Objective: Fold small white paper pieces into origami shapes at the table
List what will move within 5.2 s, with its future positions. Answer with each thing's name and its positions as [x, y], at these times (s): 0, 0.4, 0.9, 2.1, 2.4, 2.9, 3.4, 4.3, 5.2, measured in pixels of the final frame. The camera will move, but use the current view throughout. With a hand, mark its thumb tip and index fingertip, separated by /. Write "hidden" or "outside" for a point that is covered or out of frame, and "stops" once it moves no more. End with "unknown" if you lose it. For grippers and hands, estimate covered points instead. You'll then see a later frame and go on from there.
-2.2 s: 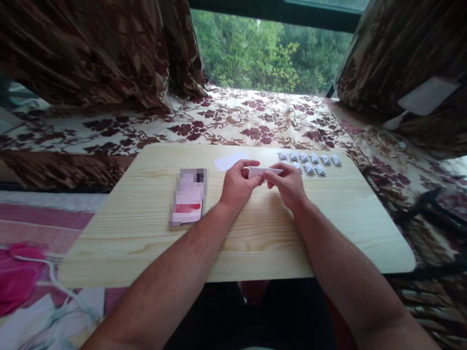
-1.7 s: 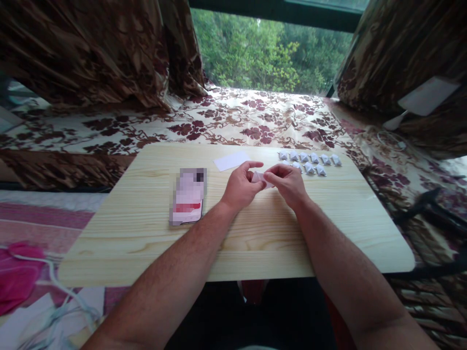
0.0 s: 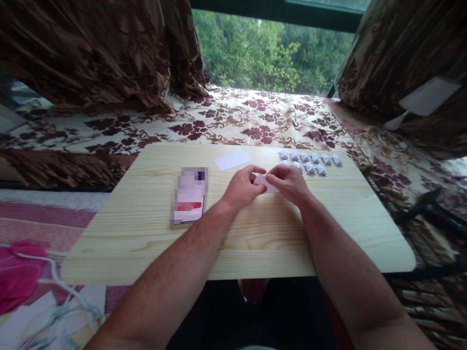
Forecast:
left hand: [266, 189]/[267, 173] [264, 188]/[265, 178] [261, 187]/[261, 180] [259, 181]/[256, 174] [260, 177]/[256, 174] [257, 169]/[253, 174] [265, 180]/[260, 183] [265, 182]/[264, 181] [268, 183]/[265, 181]
right hand: [267, 178]/[269, 182] [268, 178]/[268, 182] [268, 179]/[268, 183] [268, 174]/[270, 185] [268, 173]/[269, 185] [277, 175]/[269, 164] [269, 191]/[265, 187] [265, 177]/[270, 180] [266, 178]/[270, 180]

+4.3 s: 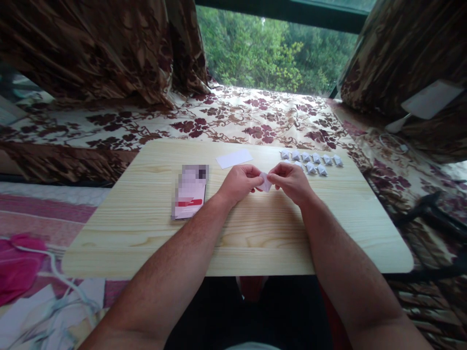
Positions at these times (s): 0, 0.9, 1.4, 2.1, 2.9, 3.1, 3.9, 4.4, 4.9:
left hand: [266, 180]/[265, 180] [269, 181]/[265, 180] [268, 178]/[264, 181] [268, 178]/[264, 181] [265, 176]/[262, 181] [264, 176]/[261, 180] [262, 166]/[261, 171] [261, 166]/[259, 172] [260, 167]/[257, 173]

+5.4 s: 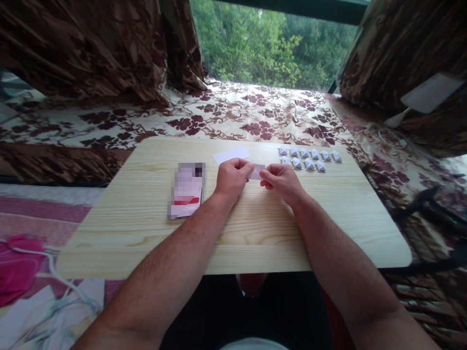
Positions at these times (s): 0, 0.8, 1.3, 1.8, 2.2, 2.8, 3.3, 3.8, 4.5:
right hand: [258, 171]/[263, 179] [257, 173]/[257, 181] [258, 169]/[255, 189] [260, 169]/[259, 190] [262, 166]/[260, 186] [265, 164]/[265, 186] [267, 163]/[266, 188] [261, 167]/[260, 186] [262, 166]/[260, 178]

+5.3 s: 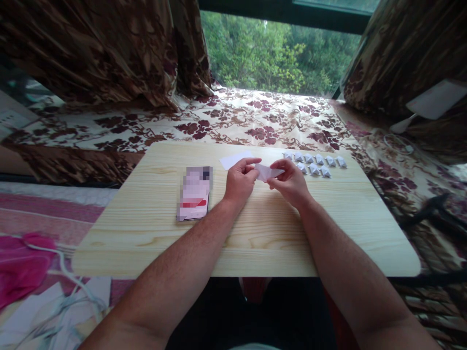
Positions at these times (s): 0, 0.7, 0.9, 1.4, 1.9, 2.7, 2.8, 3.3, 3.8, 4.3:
small white folded paper: [267, 172] [269, 172] [269, 172] [270, 173] [277, 174] [268, 171] [269, 171] [268, 177] stops
left hand: [259, 173]/[261, 161] [262, 172]/[260, 165] [263, 169]/[260, 166] [264, 167]/[260, 169] [275, 176]/[269, 171] [260, 169]/[258, 166] [259, 171]/[259, 164] [256, 173]/[257, 168] [263, 171]/[256, 160] [269, 173]/[264, 173]
right hand: [266, 180]/[273, 169] [267, 183]/[272, 167] [267, 182]/[272, 165] [267, 180]/[269, 163] [270, 172]/[270, 173] [273, 176]/[268, 172] [274, 176]/[269, 169] [275, 178]/[270, 174] [272, 173]/[268, 165] [268, 174]/[266, 179]

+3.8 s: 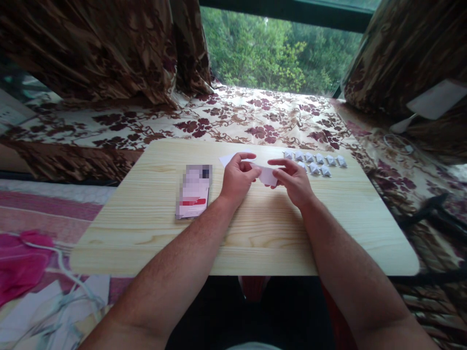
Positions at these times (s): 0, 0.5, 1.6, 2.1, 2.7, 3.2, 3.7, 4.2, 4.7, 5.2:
small white folded paper: [266, 176] [264, 176] [259, 178] [260, 179] [261, 179] [266, 168] [266, 167] [268, 164] [269, 172] [268, 173]
left hand: [263, 169]/[256, 158] [269, 172]/[265, 171] [252, 157]/[252, 161] [270, 172]/[265, 175] [265, 167]/[262, 172] [259, 168]/[261, 165] [262, 163]/[262, 167] [271, 174]/[269, 164] [267, 173]/[270, 172] [262, 174]/[267, 168]
right hand: [272, 171]/[268, 163] [268, 173]/[266, 178] [263, 179]/[264, 185] [263, 179]/[265, 186] [266, 173]/[267, 187] [275, 165]/[272, 179] [273, 166]/[270, 181] [275, 164]/[270, 179] [269, 169]/[270, 163] [275, 175]/[271, 171]

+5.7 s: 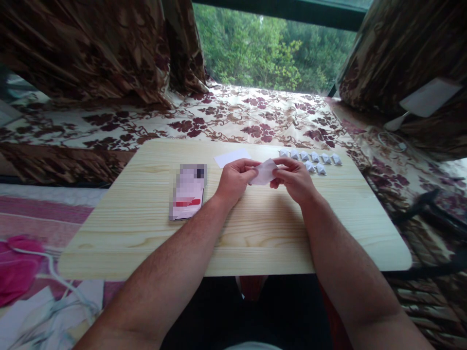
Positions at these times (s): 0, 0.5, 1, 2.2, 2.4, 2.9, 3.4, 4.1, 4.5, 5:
left hand: [260, 171]/[262, 166] [263, 170]/[261, 168] [261, 169]/[258, 166] [256, 172]/[256, 176] [257, 172]/[256, 175] [259, 172]/[258, 173] [260, 172]/[258, 175] [257, 172]/[256, 175] [256, 170]/[256, 173] [261, 165]/[256, 168]
right hand: [273, 172]/[269, 165] [274, 171]/[270, 161] [265, 170]/[272, 167] [265, 173]/[265, 167] [267, 172]/[263, 166] [268, 171]/[263, 168] [266, 173]/[265, 174] [267, 172]/[263, 174] [265, 173]/[262, 176] [262, 174]/[259, 174]

